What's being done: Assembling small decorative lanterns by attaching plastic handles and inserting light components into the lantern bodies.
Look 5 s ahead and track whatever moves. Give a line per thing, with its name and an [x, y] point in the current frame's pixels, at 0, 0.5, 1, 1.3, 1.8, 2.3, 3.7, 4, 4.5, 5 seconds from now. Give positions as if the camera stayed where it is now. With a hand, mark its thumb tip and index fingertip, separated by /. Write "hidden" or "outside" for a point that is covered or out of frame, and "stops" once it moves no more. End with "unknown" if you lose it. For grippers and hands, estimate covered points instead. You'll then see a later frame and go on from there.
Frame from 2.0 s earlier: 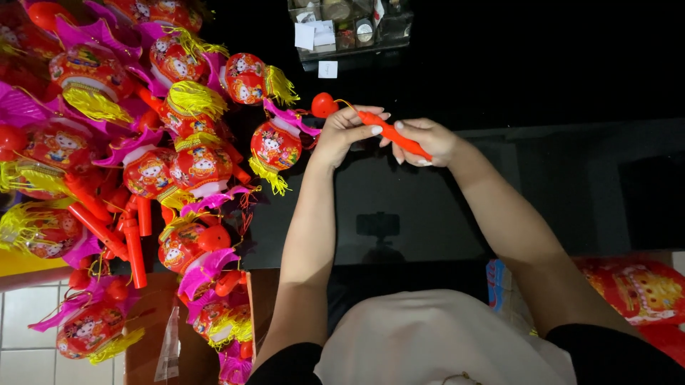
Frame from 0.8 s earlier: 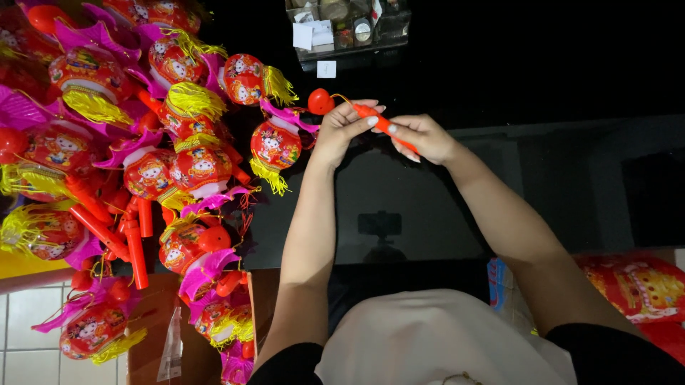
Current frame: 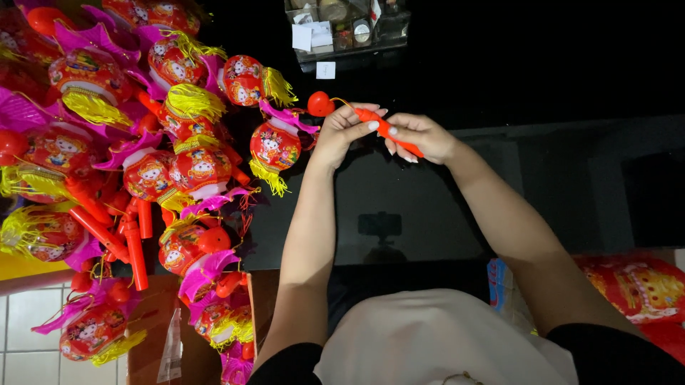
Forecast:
red lantern with pink top and yellow tassel: [275, 144] [275, 144] [275, 144] [281, 141] [300, 136] [325, 109] [357, 152] [361, 156] [362, 145] [373, 182]
red plastic tube handle: [390, 132] [383, 129] [388, 137] [385, 145] [394, 148] [404, 127] [414, 134] [415, 132] [419, 133] [404, 160]
left hand: [378, 124]/[378, 105] [377, 119]/[375, 102] [375, 127]/[378, 107] [373, 148]/[382, 121] [361, 149]/[360, 119] [351, 128]/[312, 93] [332, 155]/[350, 116] [338, 162]/[360, 125] [343, 153]/[353, 121] [378, 206]/[373, 156]
right hand: [392, 130]/[382, 134] [385, 132]/[382, 129] [392, 129]/[383, 142] [394, 139]/[387, 165] [397, 145]/[394, 164] [400, 123]/[388, 115] [415, 126]/[402, 129] [419, 122]/[403, 135] [418, 119]/[405, 133] [399, 171]/[397, 163]

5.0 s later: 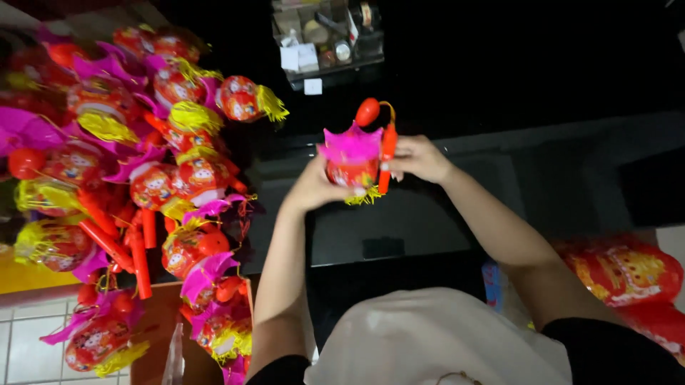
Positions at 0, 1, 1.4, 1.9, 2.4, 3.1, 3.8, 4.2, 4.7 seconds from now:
red lantern with pink top and yellow tassel: [352, 166] [361, 185] [353, 171] [298, 168] [289, 136] stops
red plastic tube handle: [387, 157] [402, 183] [401, 176] [383, 145] [402, 133] [388, 145] [368, 130] stops
left hand: [364, 196]/[357, 152] [370, 216]/[365, 174] [336, 172]/[359, 171] [307, 175]/[275, 162] [385, 125]/[387, 138] [380, 140]/[387, 125] [352, 123]/[356, 110] [354, 124]/[359, 112] [348, 118]/[355, 110]
right hand: [383, 167]/[381, 160] [398, 200]/[396, 197] [400, 161]/[388, 175] [381, 128]/[379, 158] [406, 125]/[396, 141] [391, 142]/[385, 152] [394, 131]/[390, 153] [394, 137]/[394, 132] [389, 145]/[390, 137]

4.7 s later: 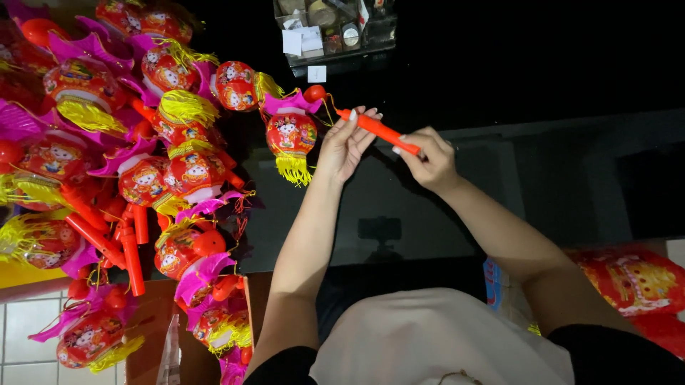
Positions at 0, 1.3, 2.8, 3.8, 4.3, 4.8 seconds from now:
red plastic tube handle: [382, 132] [451, 129] [396, 100] [374, 134] [379, 138] [381, 134]
blue and white AA battery: hidden [377, 149] [377, 99] [368, 97] stops
blue and white AA battery: hidden [383, 156] [390, 100] stops
left hand: [355, 114]/[363, 105] [383, 128]/[395, 129] [349, 110]/[360, 110] [348, 114]/[358, 111] [355, 114]/[355, 114] [358, 116]/[355, 112]
right hand: [399, 146]/[401, 138] [482, 98]/[459, 102] [377, 107]/[389, 80] [385, 149]/[383, 151] [388, 150]/[391, 141] [395, 146]/[402, 141]

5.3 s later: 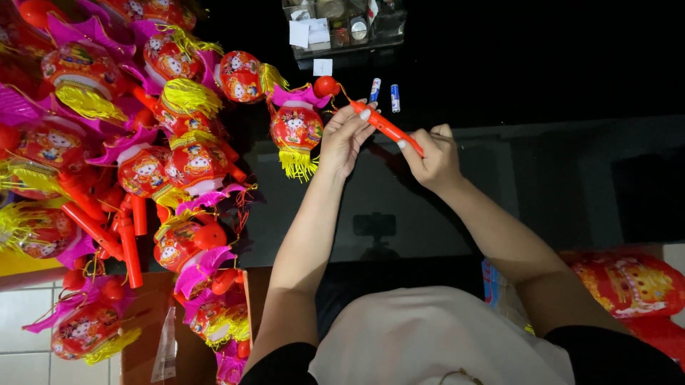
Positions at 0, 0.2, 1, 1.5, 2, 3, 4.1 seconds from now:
red lantern with pink top and yellow tassel: [296, 127] [296, 127] [296, 127] [296, 127] [296, 127] [296, 127] [347, 219]
red plastic tube handle: [390, 129] [389, 129] [390, 128] [389, 130] [387, 132] [386, 128] [380, 150]
left hand: [369, 113]/[365, 104] [364, 110]/[362, 103] [365, 111]/[364, 101] [366, 112]/[364, 102] [368, 113]/[364, 102] [380, 128]/[374, 107] [335, 222]/[324, 195]
right hand: [402, 141]/[410, 144] [393, 147]/[405, 133] [398, 142]/[407, 134] [393, 146]/[403, 137] [389, 152]/[398, 139] [404, 141]/[397, 139] [394, 164]/[371, 168]

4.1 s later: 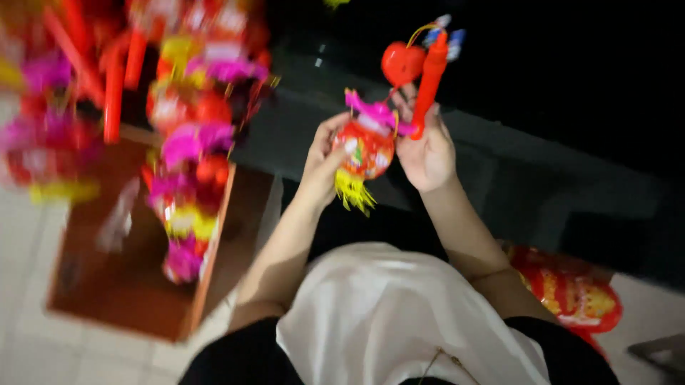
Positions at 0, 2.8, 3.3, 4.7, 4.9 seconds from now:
red lantern with pink top and yellow tassel: [364, 148] [191, 141] [416, 74] [389, 71] [385, 81]
red plastic tube handle: [430, 83] hidden [467, 89] [443, 88] [449, 87]
left hand: [352, 146]/[346, 118] [258, 206]/[250, 165] [392, 119]/[411, 67] [376, 45]/[402, 46] [370, 62]/[392, 59]
right hand: [438, 102]/[412, 100] [355, 173]/[386, 82] [461, 90]/[458, 51] [451, 71]/[429, 71] [460, 68]/[434, 76]

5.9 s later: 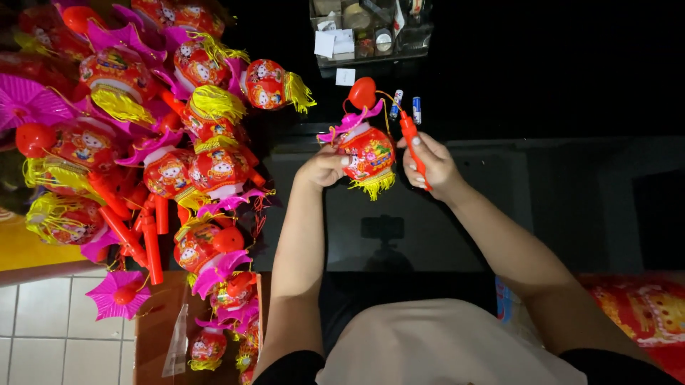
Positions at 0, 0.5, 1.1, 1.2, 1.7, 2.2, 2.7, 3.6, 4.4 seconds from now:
red lantern with pink top and yellow tassel: [365, 152] [360, 144] [361, 141] [361, 141] [361, 143] [371, 143] [394, 176] [386, 208] [328, 164]
red plastic tube handle: [415, 150] [418, 150] [419, 151] [419, 152] [421, 149] [423, 146] [451, 180] [436, 205] [422, 141]
left hand: [352, 160]/[368, 141] [346, 147]/[362, 135] [349, 140]/[361, 130] [349, 140]/[360, 129] [347, 138]/[361, 130] [362, 148]/[371, 140] [395, 187]/[391, 141] [356, 208]/[397, 195] [376, 196]/[361, 179]
right hand: [414, 139]/[399, 144] [417, 138]/[402, 144] [421, 135]/[405, 147] [420, 136]/[405, 145] [419, 136]/[404, 140] [420, 135]/[406, 131] [439, 185]/[438, 165] [444, 194]/[416, 179] [424, 139]/[410, 139]

